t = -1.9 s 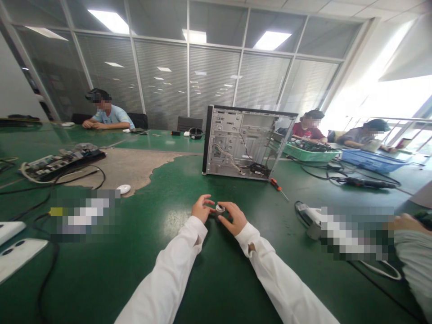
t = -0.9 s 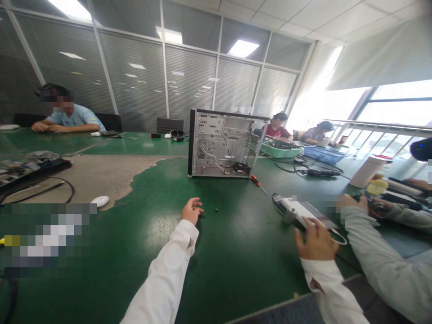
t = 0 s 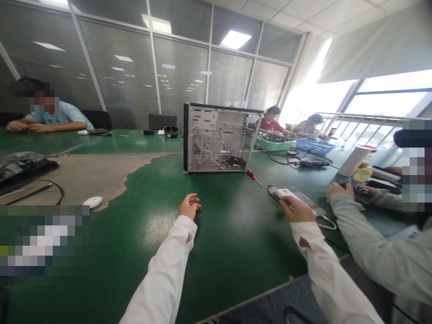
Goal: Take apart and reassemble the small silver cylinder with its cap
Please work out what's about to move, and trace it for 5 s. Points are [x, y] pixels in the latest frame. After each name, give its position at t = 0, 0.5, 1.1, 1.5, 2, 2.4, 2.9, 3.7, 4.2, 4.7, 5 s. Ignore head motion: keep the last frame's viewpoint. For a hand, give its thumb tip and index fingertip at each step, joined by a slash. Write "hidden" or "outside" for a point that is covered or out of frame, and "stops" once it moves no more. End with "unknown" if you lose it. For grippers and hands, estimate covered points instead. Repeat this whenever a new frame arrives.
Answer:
small silver cylinder: [283, 208] [283, 208] [283, 208] [283, 208] [252, 203] [203, 204] [203, 206] [201, 202] stops
left hand: [196, 205]/[197, 195] [196, 205]/[197, 195] [197, 205]/[198, 195] [196, 205]/[198, 195] [197, 206]/[198, 196] [196, 203]/[198, 196] [202, 211]/[205, 201] [204, 209]/[197, 192] [203, 206]/[198, 194] [200, 200]/[193, 194] [198, 197]/[194, 194]
right hand: [281, 204]/[281, 201] [313, 211]/[314, 211] [315, 210]/[315, 212] [288, 205]/[286, 195] [252, 202]/[250, 195] [203, 212]/[209, 192] [207, 211]/[204, 197] [206, 211]/[203, 200] [203, 211]/[203, 199] stops

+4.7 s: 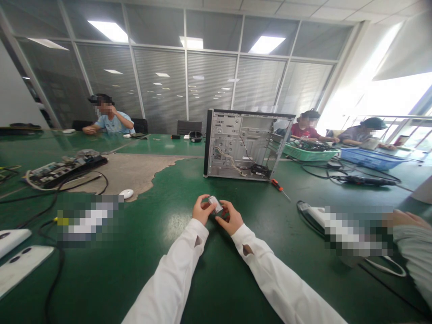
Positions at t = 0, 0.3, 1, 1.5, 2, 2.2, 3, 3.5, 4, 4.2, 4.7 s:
left hand: [216, 204]/[210, 197] [215, 202]/[211, 198] [215, 204]/[210, 199] [216, 204]/[210, 198] [221, 210]/[213, 198] [221, 210]/[213, 198] [225, 215]/[216, 201] [223, 214]/[217, 201] [217, 204]/[220, 204] [219, 205]/[220, 203] [221, 218]/[221, 198]
right hand: [219, 218]/[220, 202] [218, 217]/[221, 201] [220, 213]/[225, 200] [223, 211]/[225, 203] [222, 213]/[224, 202] [220, 212]/[224, 202] [230, 209]/[226, 205] [229, 208]/[226, 205] [223, 214]/[224, 201] stops

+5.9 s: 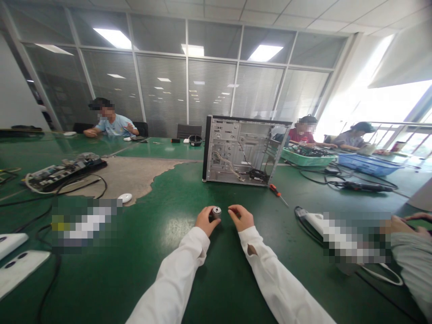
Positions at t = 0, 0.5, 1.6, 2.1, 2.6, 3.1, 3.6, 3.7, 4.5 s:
small silver cylinder: [215, 214] [213, 214] [233, 218] hidden hidden hidden hidden hidden [317, 241]
left hand: [219, 221]/[218, 210] [213, 221]/[213, 208] [214, 224]/[222, 217] stops
right hand: [230, 211]/[229, 209] [243, 218]/[237, 213] [231, 221]/[229, 213] [296, 224]/[300, 221] unknown

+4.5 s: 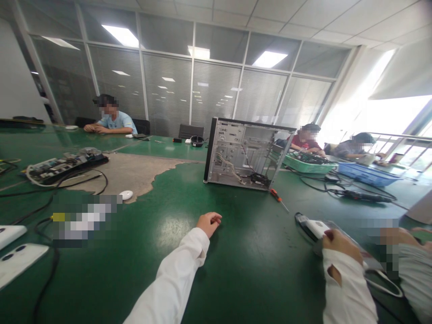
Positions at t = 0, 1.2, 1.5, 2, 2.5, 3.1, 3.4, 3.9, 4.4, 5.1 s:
small silver cylinder: hidden hidden hidden [233, 222] [219, 213] [221, 218] [218, 217] [219, 218] [225, 214] [227, 211]
tiny dark cap: hidden hidden hidden [230, 216] [217, 209] hidden hidden hidden hidden hidden
left hand: [216, 224]/[222, 219] [216, 224]/[222, 219] [217, 224]/[223, 219] [214, 219]/[218, 210] [218, 222]/[216, 209] [220, 219]/[214, 208] [217, 213]/[214, 207] [215, 212]/[218, 209] [215, 225]/[221, 211] [214, 223]/[220, 213]
right hand: [326, 236]/[326, 235] [332, 246]/[350, 243] [331, 258]/[352, 250] [228, 227]/[234, 206] [220, 227]/[222, 205] [218, 231]/[219, 208] [216, 232]/[220, 208] [214, 230]/[221, 212] [222, 222]/[227, 210] [227, 209]/[224, 214]

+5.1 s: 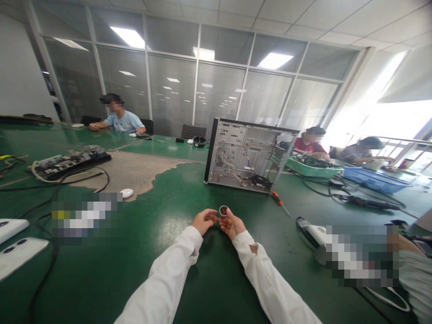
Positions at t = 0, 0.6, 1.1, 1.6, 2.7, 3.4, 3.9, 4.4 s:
small silver cylinder: [223, 212] [225, 213] [226, 214] [228, 214] [220, 216] [218, 220] [217, 224] [215, 223]
left hand: [212, 225]/[218, 214] [214, 224]/[218, 214] [214, 224]/[218, 215] [215, 224]/[218, 215] [211, 221]/[215, 212] [211, 216]/[212, 210] [209, 222]/[215, 211] [218, 233]/[222, 217]
right hand: [225, 210]/[222, 215] [233, 206]/[221, 217] [236, 208]/[221, 219] [236, 209]/[222, 219] [219, 223]/[225, 211] [216, 233]/[218, 211] [214, 234]/[217, 212] [220, 222]/[217, 218]

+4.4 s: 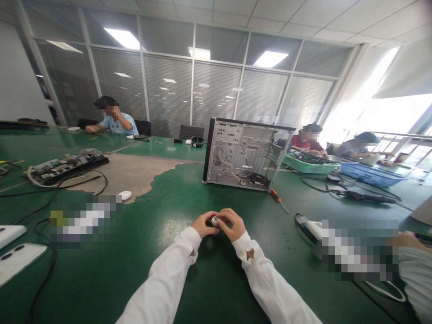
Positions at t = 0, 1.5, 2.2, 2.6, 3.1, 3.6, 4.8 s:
small silver cylinder: [214, 222] [204, 212] [203, 211] [204, 212] [204, 213] [205, 214] hidden
tiny dark cap: [215, 219] [223, 217] stops
left hand: [217, 232]/[221, 217] [202, 218]/[204, 206] [202, 218]/[204, 206] [202, 218]/[204, 206] [201, 219]/[205, 206] [198, 216]/[199, 207] [206, 219]/[208, 210]
right hand: [219, 222]/[216, 217] [240, 218]/[236, 214] [226, 219]/[221, 220] [227, 221]/[225, 221] [242, 223]/[234, 218] [234, 219]/[229, 212] [326, 260]/[350, 249]

